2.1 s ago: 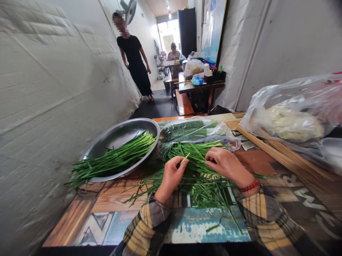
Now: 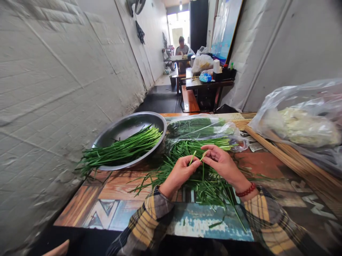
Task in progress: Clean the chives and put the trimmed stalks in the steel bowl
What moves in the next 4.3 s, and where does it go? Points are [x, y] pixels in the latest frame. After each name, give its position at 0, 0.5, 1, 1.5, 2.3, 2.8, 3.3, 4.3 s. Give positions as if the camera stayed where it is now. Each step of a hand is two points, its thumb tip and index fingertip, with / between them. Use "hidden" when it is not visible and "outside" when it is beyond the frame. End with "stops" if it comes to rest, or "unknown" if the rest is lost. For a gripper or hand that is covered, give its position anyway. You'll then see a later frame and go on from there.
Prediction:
small bunch of chives: [191, 161] [186, 160] [190, 162] [190, 162] [183, 152] [183, 157] [192, 160] [193, 161]
left hand: [202, 162]/[199, 168] [195, 160]/[195, 166] [197, 162]/[197, 168] [195, 160]/[194, 167] [187, 152]/[190, 157] [192, 155]/[193, 158] [198, 162]/[199, 163] [197, 164]/[194, 170]
right hand: [202, 159]/[201, 151] [212, 153]/[209, 151] [203, 159]/[202, 160] [217, 150]/[215, 159] [213, 155]/[209, 157] [219, 147]/[218, 148] [199, 163]/[199, 165] [205, 159]/[204, 162]

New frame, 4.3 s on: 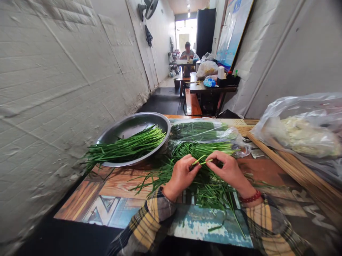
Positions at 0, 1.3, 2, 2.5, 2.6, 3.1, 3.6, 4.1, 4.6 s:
small bunch of chives: [196, 163] [155, 149] [200, 163] [188, 156] [189, 156] [194, 162] stops
left hand: [199, 166]/[196, 172] [153, 148]/[160, 151] [199, 167]/[201, 166] [197, 160]/[195, 163] [198, 161]/[196, 164] [204, 166]/[202, 169] [200, 164]/[198, 168] [196, 163]/[194, 169] [199, 163]/[197, 169]
right hand: [207, 162]/[207, 164] [207, 172]/[212, 170] [209, 167]/[211, 170] [212, 158]/[209, 153] [210, 159]/[208, 155] [207, 159]/[205, 158] [203, 162]/[204, 149] [214, 159]/[210, 158] [206, 159]/[203, 160]

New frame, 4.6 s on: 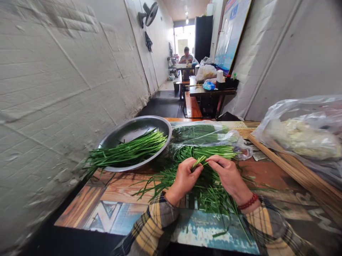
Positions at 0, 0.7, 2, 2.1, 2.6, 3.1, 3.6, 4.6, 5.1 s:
small bunch of chives: [197, 163] [192, 161] [198, 166] [199, 166] [199, 165] [199, 166] [200, 165] [167, 156] [184, 157]
left hand: [201, 167]/[200, 173] [198, 164]/[200, 162] [206, 168]/[205, 177] [206, 169]/[204, 177] [204, 168]/[198, 177] [206, 169]/[202, 177] [206, 168]/[204, 177] [171, 153]/[175, 151] [191, 157]/[196, 156]
right hand: [208, 162]/[206, 164] [218, 156]/[215, 156] [209, 162]/[209, 165] [214, 159]/[214, 162] [210, 164]/[209, 166] [213, 164]/[209, 166] [215, 161]/[213, 164] [221, 163]/[225, 165] [221, 160]/[219, 162]

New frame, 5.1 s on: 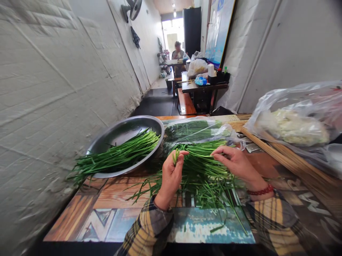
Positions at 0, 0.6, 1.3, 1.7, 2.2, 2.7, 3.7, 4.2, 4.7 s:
small bunch of chives: [176, 156] [191, 166] [187, 162] [190, 164] [189, 163] [189, 162] [193, 165] [188, 161] [189, 162]
left hand: [183, 156]/[189, 154] [202, 166]/[200, 175] [196, 162]/[196, 171] [200, 164]/[199, 172] [198, 163]/[197, 173] [198, 163]/[197, 173] [196, 166]/[191, 174] [196, 166]/[195, 170] [198, 165]/[196, 173]
right hand: [215, 155]/[212, 158] [209, 156]/[208, 161] [205, 160]/[203, 162] [203, 163]/[201, 166] [207, 157]/[206, 160] [202, 160]/[203, 164] [202, 161]/[204, 166] [216, 150]/[215, 156] [203, 161]/[203, 163]

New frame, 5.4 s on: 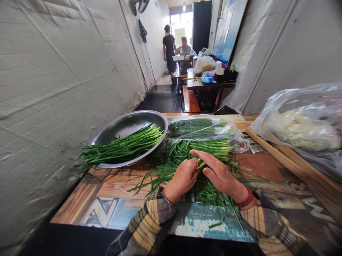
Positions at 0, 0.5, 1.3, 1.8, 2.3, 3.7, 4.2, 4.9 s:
small bunch of chives: [199, 164] [149, 155] [164, 186] [187, 188] [187, 187] [195, 184] [194, 185] [196, 189]
left hand: [202, 167]/[202, 172] [156, 145]/[162, 153] [173, 183]/[175, 184] [194, 189]/[197, 192] [193, 188]/[197, 191] [201, 186]/[198, 191] [199, 186]/[199, 192] [201, 189]/[198, 196]
right hand: [207, 167]/[197, 150] [231, 143]/[223, 138] [221, 209]/[214, 199] [229, 174]/[226, 168] [239, 169]/[235, 166] [213, 186]/[213, 176] [235, 179]/[239, 170] [211, 193]/[208, 192]

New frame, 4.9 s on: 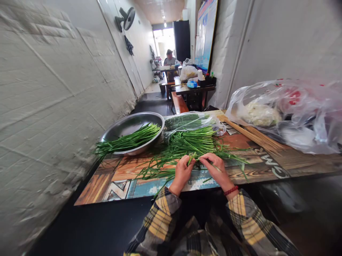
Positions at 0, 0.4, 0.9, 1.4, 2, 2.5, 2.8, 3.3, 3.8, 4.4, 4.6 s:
small bunch of chives: [190, 160] [190, 159] [191, 160] [190, 160] [191, 161] [175, 156] [181, 158] [183, 155] [194, 158] stops
left hand: [194, 160]/[193, 166] [194, 159]/[190, 167] [194, 160]/[192, 167] [194, 160]/[190, 167] [193, 161]/[194, 165] [180, 154]/[182, 159] [186, 156]/[188, 160] [187, 152]/[190, 148] [193, 157]/[194, 160] stops
right hand: [200, 159]/[199, 161] [217, 144]/[213, 146] [200, 163]/[197, 156] [207, 151]/[205, 152] [205, 158]/[203, 159] [206, 151]/[204, 152] [202, 149]/[202, 150] [202, 157]/[198, 157] [200, 154]/[200, 148] [210, 152]/[207, 144] [218, 149]/[214, 147]

